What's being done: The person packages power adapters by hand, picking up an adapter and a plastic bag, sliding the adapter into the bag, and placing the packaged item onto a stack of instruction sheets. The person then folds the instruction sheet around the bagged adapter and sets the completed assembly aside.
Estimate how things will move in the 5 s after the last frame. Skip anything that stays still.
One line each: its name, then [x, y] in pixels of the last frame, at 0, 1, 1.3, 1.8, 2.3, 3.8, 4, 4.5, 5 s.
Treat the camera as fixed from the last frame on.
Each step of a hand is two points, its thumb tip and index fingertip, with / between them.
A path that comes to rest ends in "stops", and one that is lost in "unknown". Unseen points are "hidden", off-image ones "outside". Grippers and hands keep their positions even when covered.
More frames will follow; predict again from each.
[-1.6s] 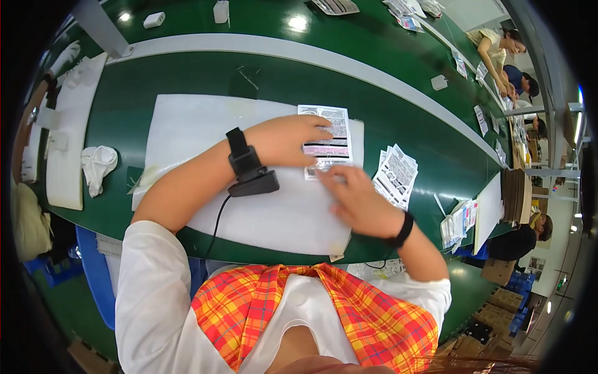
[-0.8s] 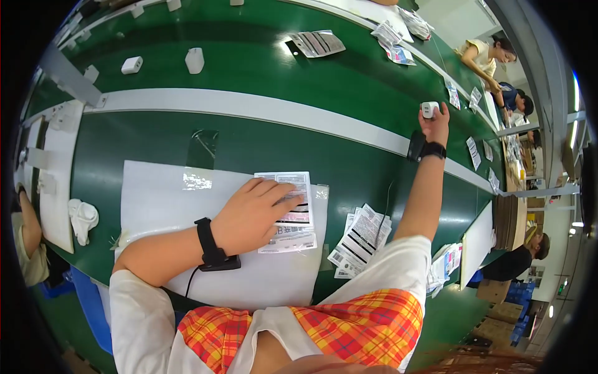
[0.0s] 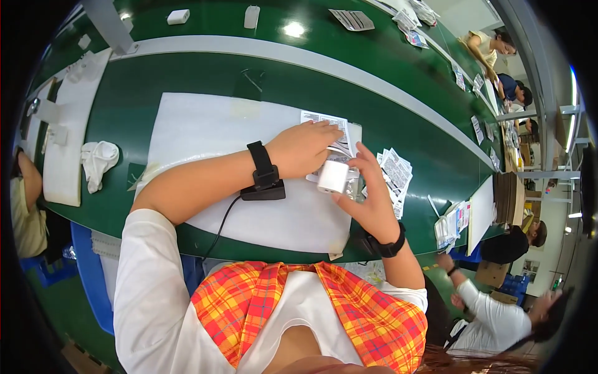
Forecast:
printed plastic bag: [329, 140] [358, 135] [373, 119] [343, 145] [340, 148] [434, 57] stops
printed plastic bag: [395, 176] [395, 176] [395, 176] [395, 176] [395, 176] [395, 176] [388, 182] [330, 150] [330, 141]
white power adapter: [334, 177] [332, 157] hidden hidden hidden hidden hidden hidden hidden
left hand: [322, 150]/[339, 133] [348, 137]/[346, 130] [344, 114]/[345, 117] [320, 163]/[336, 159] [315, 165]/[332, 157] [329, 162]/[332, 139] [326, 160]/[329, 139] [326, 138]/[329, 128] [328, 160]/[336, 144]
right hand: [339, 193]/[353, 163] [370, 148]/[364, 145] [376, 133]/[366, 129] [331, 179]/[330, 173] [357, 198]/[358, 194] [389, 183]/[397, 174] [381, 192]/[388, 186] [326, 171]/[320, 157] [369, 108]/[361, 91]

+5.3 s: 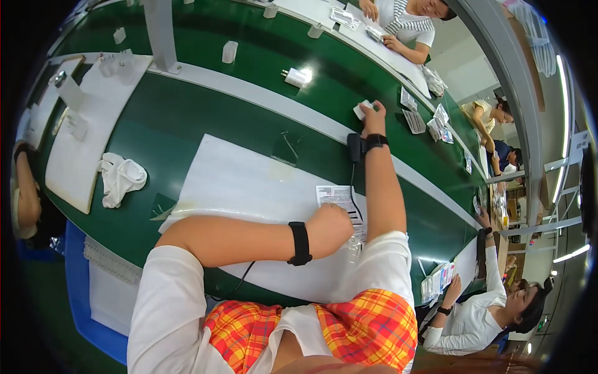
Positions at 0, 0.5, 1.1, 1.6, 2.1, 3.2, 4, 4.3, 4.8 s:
printed plastic bag: [342, 208] [342, 209] [380, 231] [380, 217] [367, 230] [372, 242] [372, 214] [428, 157] [428, 157]
white power adapter: [363, 109] [347, 242] [374, 215] [349, 221] hidden hidden hidden hidden hidden
left hand: [331, 236]/[331, 230] [333, 218]/[345, 203] [359, 213]/[369, 189] [356, 201]/[352, 193] [342, 205]/[344, 204] [329, 231]/[338, 222] [337, 239]/[342, 216] [337, 230]/[340, 207] [343, 220]/[348, 202]
right hand: [360, 101]/[377, 99] [346, 249]/[360, 222] [368, 213]/[369, 206] [362, 207]/[352, 204] [367, 226]/[361, 216] [419, 318]/[418, 319] [378, 204]/[376, 203] [423, 162]/[425, 153] [382, 252]/[382, 240]

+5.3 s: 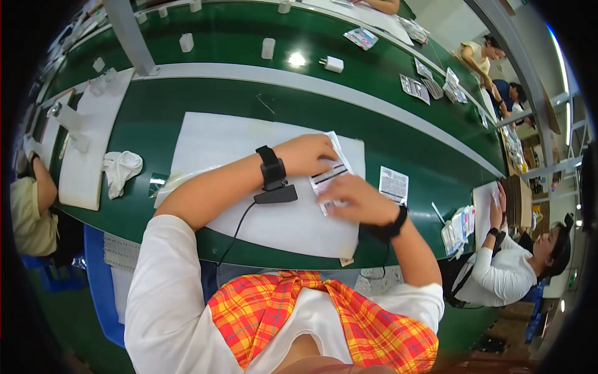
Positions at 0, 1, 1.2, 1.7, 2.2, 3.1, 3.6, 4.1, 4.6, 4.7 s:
printed plastic bag: [332, 172] [318, 156] [320, 156] [323, 151] [344, 162] [357, 155] [336, 171] [341, 178] [348, 170] [346, 168]
printed plastic bag: hidden [299, 150] [315, 141] stops
white power adapter: [268, 49] [332, 73] [355, 176] [348, 173] [363, 159] hidden hidden hidden hidden hidden
left hand: [325, 169]/[331, 155] [334, 190]/[340, 173] [334, 185]/[341, 169] [334, 176]/[341, 164] [350, 147]/[360, 133] [342, 162]/[339, 161] [330, 187]/[340, 182] [326, 189]/[334, 180] [329, 188]/[333, 177] [331, 183]/[336, 170]
right hand: [333, 217]/[322, 201] [324, 71]/[327, 62] [355, 197]/[365, 165] [339, 184]/[354, 163] [378, 157]/[377, 157] [376, 171]/[372, 163] [340, 203]/[336, 197] [399, 230]/[399, 232] [405, 214]/[408, 208] [372, 186]/[376, 181]

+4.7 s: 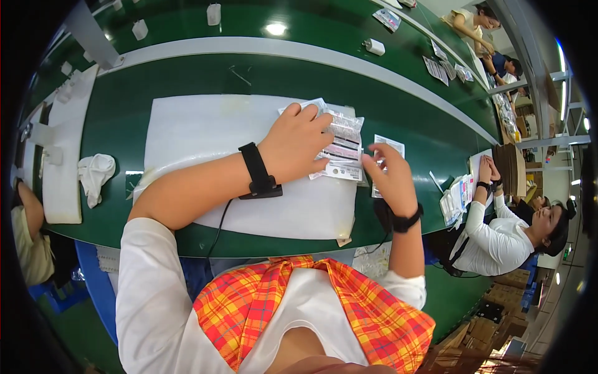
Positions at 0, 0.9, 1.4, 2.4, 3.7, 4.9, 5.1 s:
printed plastic bag: [343, 146] [433, 70] stops
printed plastic bag: [308, 107] [324, 149] [331, 145] hidden [359, 143] [353, 120] [367, 121]
white power adapter: [213, 14] [213, 14] [213, 14] [271, 5] [367, 136] [337, 147] hidden
left hand: [323, 158]/[327, 143] [316, 120]/[327, 113] [316, 134]/[328, 132] [350, 162]/[352, 152] [343, 148]/[361, 117] [335, 108]/[335, 113] [335, 118]/[338, 116]
right hand: [368, 158]/[372, 152] [332, 155]/[320, 138] [323, 161]/[310, 146] [264, 17]/outside [375, 136]/[371, 128] [365, 130]/[354, 139] [368, 132]/[363, 127]

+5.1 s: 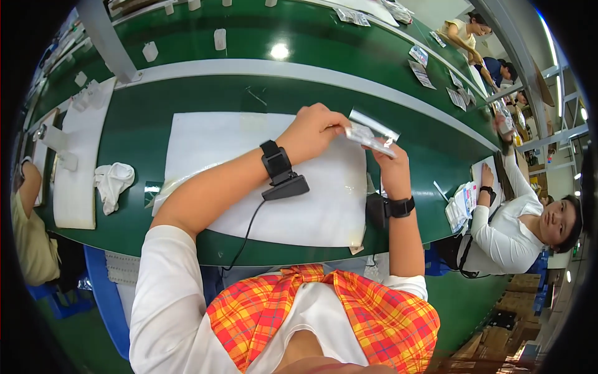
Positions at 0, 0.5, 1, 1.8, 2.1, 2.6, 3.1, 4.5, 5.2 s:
printed plastic bag: [371, 133] [348, 158] [347, 154] [345, 161] [346, 162] [393, 90] [398, 100] stops
printed plastic bag: [394, 178] [394, 178] [394, 178] [394, 178] [394, 178] [394, 178] [394, 178] [338, 142] [331, 159]
white adhesive backing strip: hidden hidden hidden [440, 266] [405, 176] [415, 173] [423, 170] hidden hidden
left hand: [342, 132]/[344, 131] [327, 174]/[341, 169] [322, 173]/[340, 169] [332, 176]/[337, 166] [332, 174]/[333, 164] [341, 163]/[341, 138] [331, 164]/[329, 149] [347, 132]/[354, 118] [329, 136]/[342, 128]
right hand: [372, 144]/[367, 141] [336, 195]/[336, 185] [334, 191]/[335, 186] [440, 262]/[442, 264] [406, 180]/[409, 171] [406, 100]/[411, 83] [427, 183]/[424, 175] [338, 157]/[337, 146] [330, 169]/[318, 158]

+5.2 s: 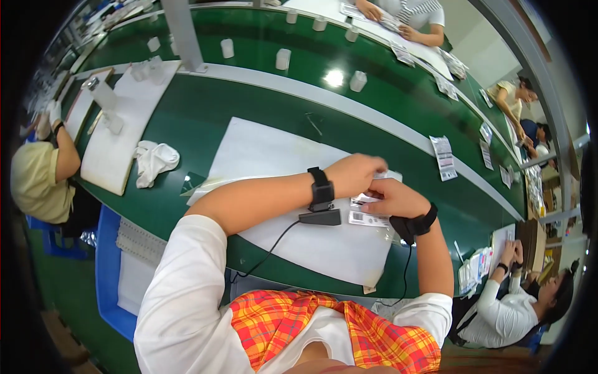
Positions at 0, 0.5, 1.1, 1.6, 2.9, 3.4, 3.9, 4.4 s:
printed plastic bag: [370, 200] [374, 199] [373, 187] [372, 177] [432, 197] [425, 182] [388, 221] [390, 201]
white power adapter: [283, 59] [283, 59] [313, 56] [357, 226] hidden [391, 208] hidden hidden
left hand: [373, 178]/[387, 173] [362, 212]/[378, 189] [372, 205]/[381, 193] [383, 204]/[381, 198] [411, 206]/[412, 190] [408, 192]/[401, 193] [388, 212]/[386, 209] [373, 221]/[380, 213]
right hand: [367, 209]/[359, 197] [371, 284]/[361, 251] [318, 53]/[320, 47] [382, 233]/[393, 205] [434, 206]/[444, 193] [428, 213]/[436, 200] [400, 224]/[399, 211] [376, 239]/[378, 230]

